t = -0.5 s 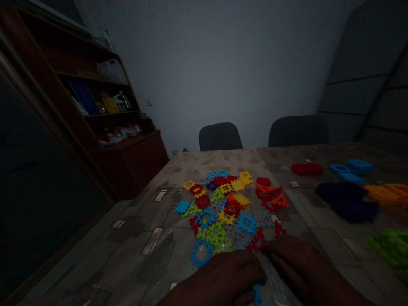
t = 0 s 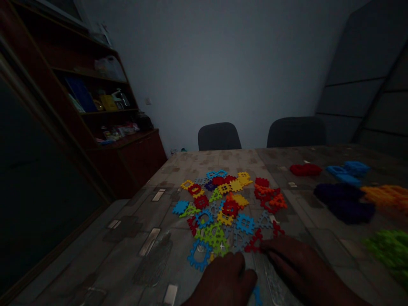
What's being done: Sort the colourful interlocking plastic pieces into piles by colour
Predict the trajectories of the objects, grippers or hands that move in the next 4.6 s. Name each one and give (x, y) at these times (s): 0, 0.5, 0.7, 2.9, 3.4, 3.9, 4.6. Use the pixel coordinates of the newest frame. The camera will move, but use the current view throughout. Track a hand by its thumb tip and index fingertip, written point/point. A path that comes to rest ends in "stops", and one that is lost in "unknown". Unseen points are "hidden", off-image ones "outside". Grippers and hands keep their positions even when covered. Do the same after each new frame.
light blue arch-hole piece: (257, 295) (268, 291) (261, 296) stops
light blue arch-hole piece: (200, 254) (200, 254) hidden (203, 257) (206, 240) (230, 249) (263, 270)
light blue square frame piece: (245, 224) (245, 224) (245, 224) hidden hidden hidden (295, 281)
left hand: (249, 285)/(246, 284) (259, 305)/(266, 296) (224, 267)/(240, 253) (188, 272)/(204, 243) (192, 252)/(197, 255) (220, 240)/(230, 240) (262, 299)/(262, 260)
right hand: (271, 253)/(258, 252) (268, 242)/(258, 235) (265, 239)/(253, 223) unknown

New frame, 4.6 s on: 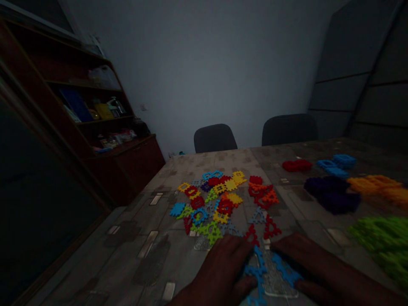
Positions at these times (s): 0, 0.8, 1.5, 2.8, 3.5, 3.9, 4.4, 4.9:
light blue arch-hole piece: (256, 263) (250, 261) (247, 265) (248, 283) (251, 281) (251, 281) (251, 281) hidden
light blue round-hole square piece: (199, 216) (199, 216) (199, 216) (199, 216) (200, 216) (199, 214) (236, 250) (246, 275)
left hand: (256, 290)/(256, 254) (244, 280)/(243, 264) (237, 284)/(243, 264) outside/(252, 270) (200, 225)/(205, 209) (197, 220)/(202, 212) (224, 251)/(231, 227) (240, 282)/(246, 250)

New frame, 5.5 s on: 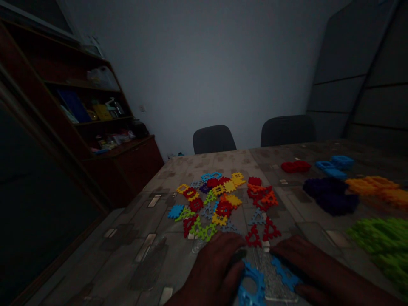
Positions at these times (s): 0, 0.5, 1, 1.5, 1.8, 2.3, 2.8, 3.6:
light blue arch-hole piece: (251, 298) (252, 296) (249, 287) (250, 291) (250, 291) (249, 296) stops
left hand: (243, 272)/(248, 247) (258, 296)/(251, 249) outside/(250, 247) outside/(251, 244) outside/(252, 251) outside/(253, 265) outside/(244, 259) outside/(254, 269)

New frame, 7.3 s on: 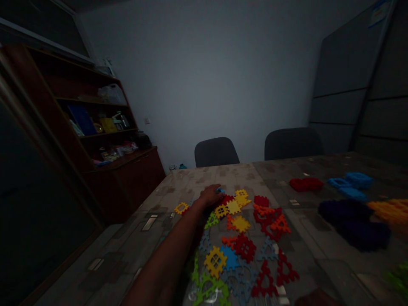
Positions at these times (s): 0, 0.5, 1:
light blue open frame piece: (221, 191) (216, 218) (217, 220)
left hand: (223, 194)/(222, 188) (216, 210)/(215, 206) (210, 224)/(212, 211)

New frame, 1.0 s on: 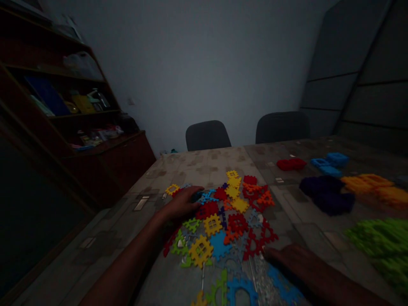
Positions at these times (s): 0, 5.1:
left hand: (202, 202)/(204, 191) (239, 300)/(239, 258)

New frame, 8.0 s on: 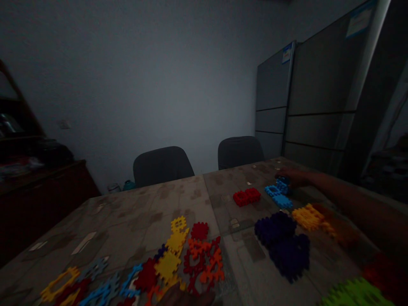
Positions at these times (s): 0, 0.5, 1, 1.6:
light blue arch-hole piece: hidden hidden (214, 301) (221, 279)
light blue arch-hole piece: hidden hidden (214, 297) (221, 275)
right hand: (276, 182)/(274, 178) (272, 181)/(270, 177) (259, 173)/(258, 171) (237, 305)/(201, 223)

